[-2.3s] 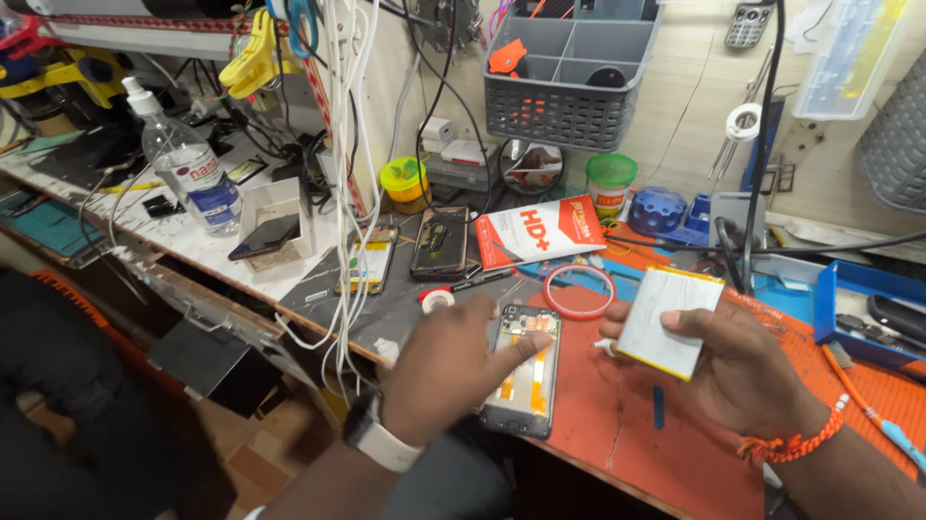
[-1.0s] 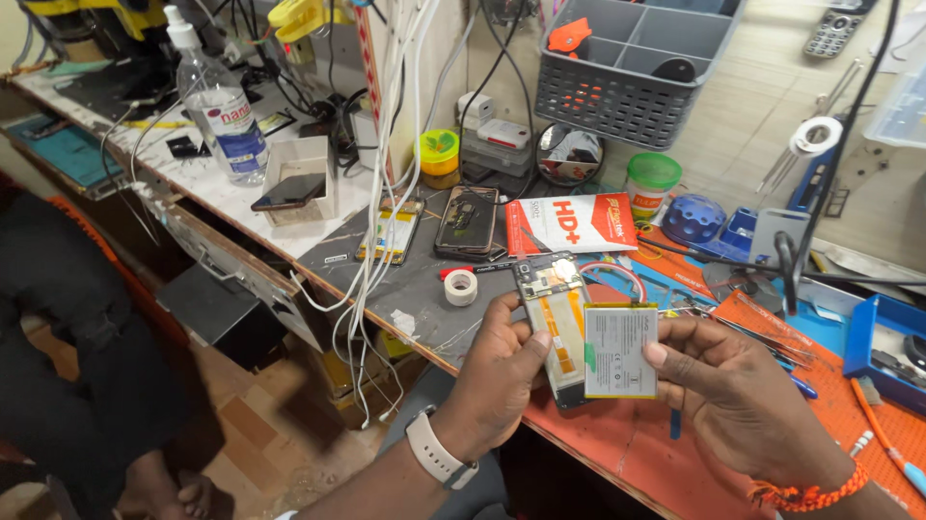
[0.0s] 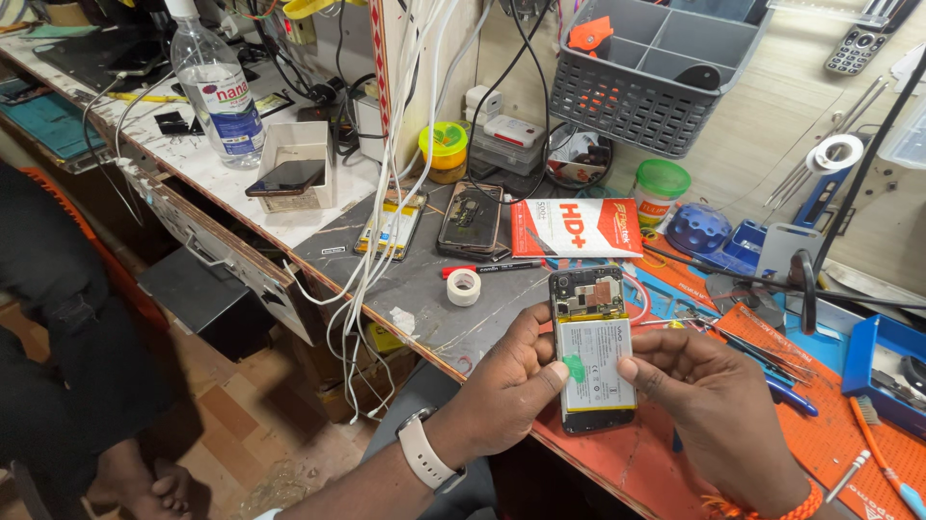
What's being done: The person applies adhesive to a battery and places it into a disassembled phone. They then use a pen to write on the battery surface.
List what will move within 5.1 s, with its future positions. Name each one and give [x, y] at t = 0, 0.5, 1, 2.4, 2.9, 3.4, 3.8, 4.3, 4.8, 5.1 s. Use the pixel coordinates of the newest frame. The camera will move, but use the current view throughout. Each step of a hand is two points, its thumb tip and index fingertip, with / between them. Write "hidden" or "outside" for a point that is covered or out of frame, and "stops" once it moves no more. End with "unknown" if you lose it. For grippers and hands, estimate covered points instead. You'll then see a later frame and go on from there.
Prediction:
white phone battery with yellow edges: [595, 365] [592, 365] [593, 370] [614, 368] [621, 383] [629, 396] [609, 373] [578, 371] [602, 391] [602, 391]
black phone with its back removed: [593, 350] [589, 349] [591, 354] [615, 355] [624, 368] [632, 379] [608, 362] [576, 368] [601, 387] [601, 387]
grey permanent marker: [509, 266] [509, 266] [509, 266] [509, 266] [509, 266] [509, 266] [509, 266] [509, 266] [530, 262] [539, 268]
yellow glue tube: hidden hidden hidden hidden hidden hidden hidden [674, 353] [717, 343] [715, 322]
left hand: [564, 371]/[575, 307] [569, 374]/[573, 316] [564, 377]/[572, 317] [604, 356]/[610, 307] [608, 372]/[611, 326] [614, 394]/[617, 335] [596, 353]/[602, 299] [580, 367]/[567, 316] [515, 271]/[511, 270] [517, 266]/[516, 261]
right hand: [630, 364]/[625, 351] [623, 368]/[621, 360] [622, 364]/[603, 360] [645, 361]/[625, 350] [648, 345]/[630, 342] [654, 347]/[629, 334] [659, 336]/[641, 326] [655, 368]/[667, 337] [706, 359]/[700, 330] [681, 356]/[682, 330]

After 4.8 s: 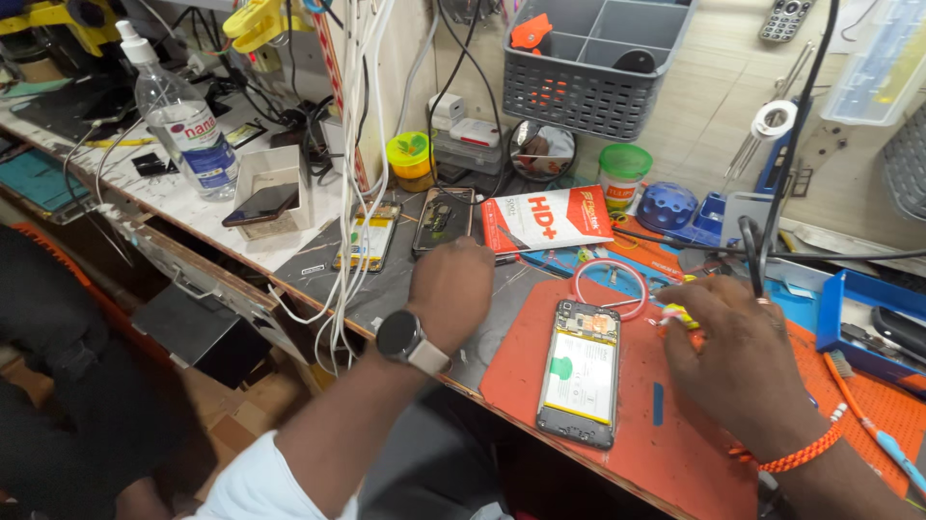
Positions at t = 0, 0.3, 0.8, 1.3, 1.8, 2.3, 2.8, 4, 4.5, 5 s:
grey permanent marker: [505, 259] [517, 263] [638, 323] [677, 348] [726, 358] [677, 379] [678, 384] [686, 373] [693, 386] [689, 388]
red marker cap: hidden hidden hidden [588, 356] [520, 361] [546, 382] [550, 384] [551, 387] stops
yellow glue tube: [683, 316] [672, 296] stops
left hand: [486, 270]/[483, 269] [489, 265]/[489, 260] [600, 342]/[601, 315] [595, 377]/[563, 368] [523, 379]/[519, 359] [558, 401]/[536, 393] [559, 403]/[539, 395] stops
right hand: [675, 333]/[667, 305] [646, 333]/[644, 307] [658, 318]/[625, 318] [651, 342]/[630, 351] [667, 350]/[664, 353] [633, 392]/[645, 387] [623, 392]/[635, 390] [628, 374]/[640, 373] [632, 400]/[644, 400] [628, 402]/[639, 400]

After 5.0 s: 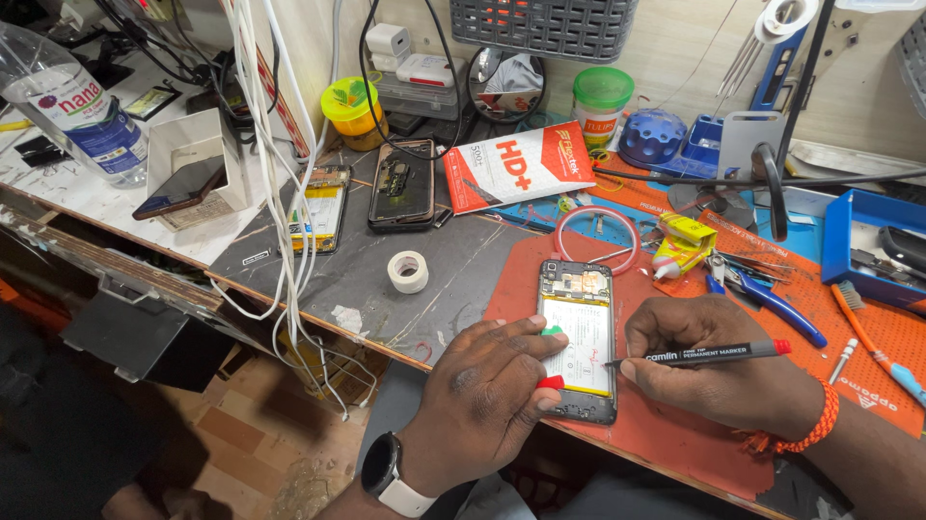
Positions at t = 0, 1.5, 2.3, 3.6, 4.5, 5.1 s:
grey permanent marker: [699, 355] [700, 348] [698, 344] [706, 331] stops
right hand: [629, 373]/[641, 370] [629, 362]/[640, 360] [625, 354]/[638, 351] [641, 342]/[650, 337] [636, 341]/[645, 339] [634, 337]/[643, 334]

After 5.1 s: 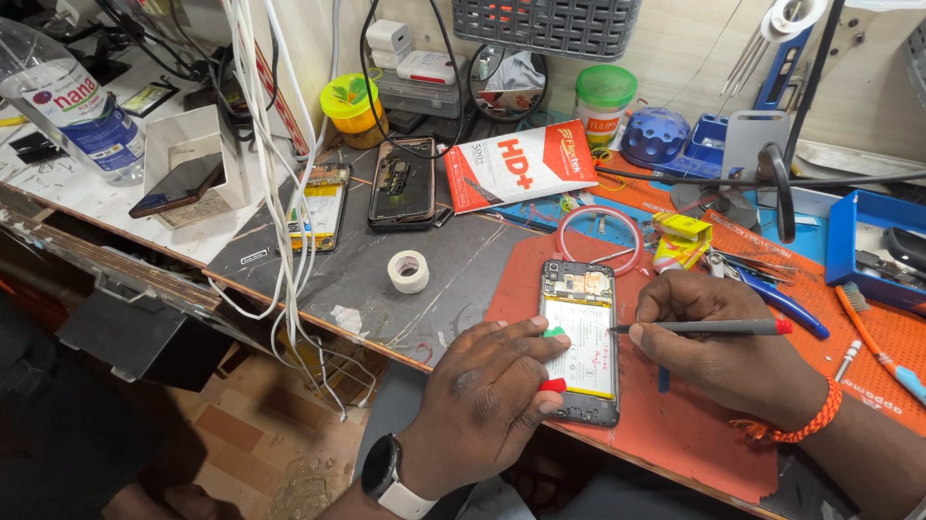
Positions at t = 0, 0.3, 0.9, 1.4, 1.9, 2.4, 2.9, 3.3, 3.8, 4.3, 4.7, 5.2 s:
white phone battery with yellow edges: [580, 348] [580, 348] [580, 348] [580, 348] [580, 348] [580, 348] [580, 348] [595, 344] [625, 339] [640, 347] [637, 349] [634, 356]
black phone with its back removed: [580, 344] [580, 344] [580, 344] [580, 344] [580, 344] [580, 344] [580, 344] [590, 339] [626, 316] [639, 324] [635, 326] [631, 332]
grey permanent marker: [700, 328] [700, 327] [704, 331] [703, 330] [721, 333] [669, 374] [652, 357] [648, 299] hidden hidden hidden hidden
red marker cap: [553, 386] [553, 386] [552, 384] [553, 386] [550, 382] [554, 378] [600, 380] [683, 358] hidden hidden hidden hidden
left hand: [563, 399]/[538, 389] [563, 399]/[538, 389] [563, 398]/[538, 387] [562, 401]/[538, 388] [559, 393]/[532, 386] [566, 393]/[537, 380] [588, 375]/[557, 342] [621, 354]/[541, 283] [616, 317]/[607, 293] [618, 302]/[631, 307] [623, 299]/[624, 307] [624, 297]/[611, 315]
right hand: [634, 337]/[644, 334] [634, 333]/[644, 334] [639, 343]/[650, 340] [638, 341]/[647, 336] [645, 341]/[655, 339] [609, 395]/[605, 374] [620, 368]/[621, 372] [641, 297]/[691, 297] [639, 320]/[625, 288] [640, 345]/[623, 305] [638, 347]/[620, 303] [636, 352]/[618, 307]

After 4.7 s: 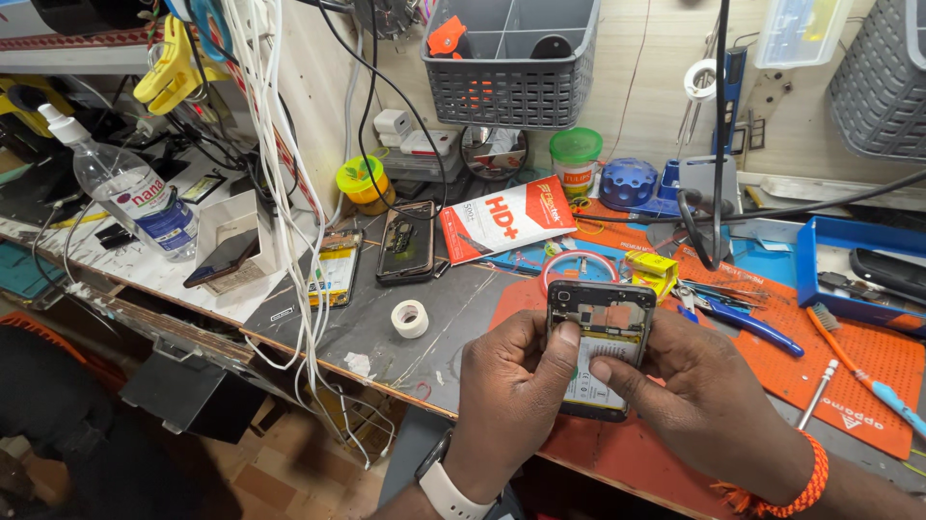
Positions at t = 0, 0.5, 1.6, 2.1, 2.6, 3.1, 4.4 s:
white phone battery with yellow edges: [598, 371] [597, 378] [592, 389] [556, 384] [589, 402] [544, 387] [545, 390]
black phone with its back removed: [596, 351] [594, 357] [590, 369] [554, 373] [585, 386] [544, 378] [543, 388]
left hand: [573, 326]/[582, 334] [571, 324]/[569, 342] [572, 333]/[567, 349] [532, 322]/[548, 329] [566, 338]/[561, 353] [534, 327]/[517, 309] outside
right hand: [602, 370]/[586, 332] [601, 375]/[586, 336] [595, 374]/[579, 351] [601, 346]/[587, 346] [601, 342]/[588, 337] [623, 318]/[616, 306] [616, 332]/[628, 314]

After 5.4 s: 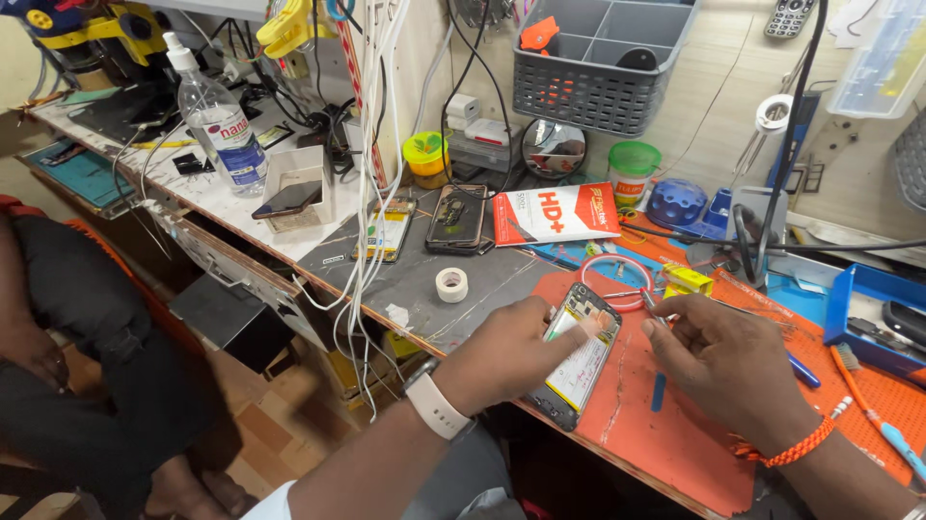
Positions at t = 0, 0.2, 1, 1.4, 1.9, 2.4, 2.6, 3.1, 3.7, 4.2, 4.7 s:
small white tape roll: [451, 285] [451, 285] [451, 285] [502, 295] [594, 331] [587, 326] [593, 332] [507, 277] [483, 290] stops
small piece of white tape: hidden hidden hidden hidden hidden hidden hidden [639, 310] [609, 326] [620, 314] [614, 325]
left hand: [590, 337]/[543, 350] [563, 339]/[561, 328] [434, 330]/[421, 314] [485, 316]/[495, 290] [581, 353]/[605, 332] [572, 354]/[586, 324] [597, 361]/[597, 333] [515, 303]/[514, 282] [557, 383]/[519, 362] [540, 358]/[528, 366] [555, 350]/[553, 356]
right hand: [651, 331]/[662, 316] [654, 331]/[663, 314] [657, 327]/[674, 314] [632, 351]/[635, 313] [623, 353]/[625, 332] [625, 366]/[643, 311] [622, 361]/[633, 347] [657, 321]/[644, 319] [602, 370]/[608, 335] [611, 368]/[618, 329] [618, 353]/[609, 338]

